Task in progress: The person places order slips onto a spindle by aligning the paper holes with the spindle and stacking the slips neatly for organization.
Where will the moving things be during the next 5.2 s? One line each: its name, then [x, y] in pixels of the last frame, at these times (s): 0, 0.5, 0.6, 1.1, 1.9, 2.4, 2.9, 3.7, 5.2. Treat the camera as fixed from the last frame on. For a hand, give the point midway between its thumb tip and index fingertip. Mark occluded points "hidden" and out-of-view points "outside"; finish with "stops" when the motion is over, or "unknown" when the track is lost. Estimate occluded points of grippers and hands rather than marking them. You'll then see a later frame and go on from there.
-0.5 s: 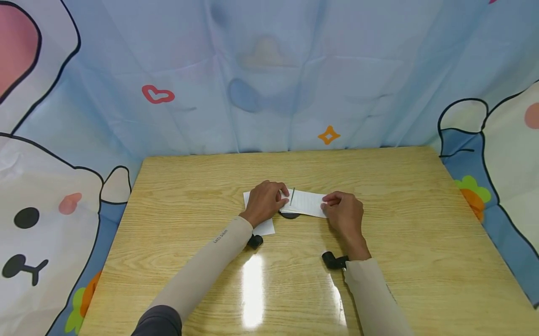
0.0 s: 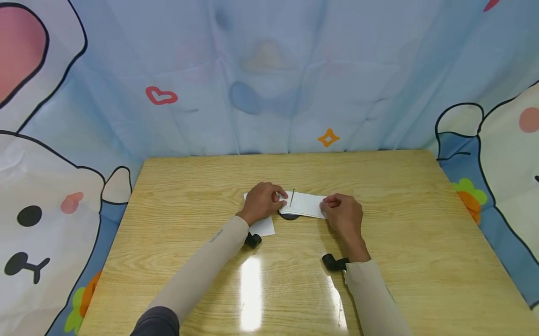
white paper order slip: [263, 224] [263, 224] [263, 224] [263, 224] [263, 224] [260, 210] [260, 211] [261, 212] [267, 212]
left hand: [301, 200] [290, 191] [288, 189] [277, 186] [276, 192] [277, 194] [277, 196] [275, 199] [272, 197]
right hand: [337, 202] [336, 193] [335, 193] [324, 196] [286, 219] [280, 227] [280, 229] [281, 229] [290, 223]

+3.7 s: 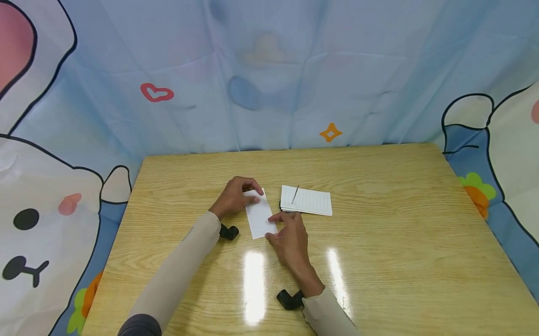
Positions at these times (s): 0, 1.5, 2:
white paper order slip: [260, 214] [268, 213] [275, 206]
right hand: [282, 227] [292, 221] [306, 210]

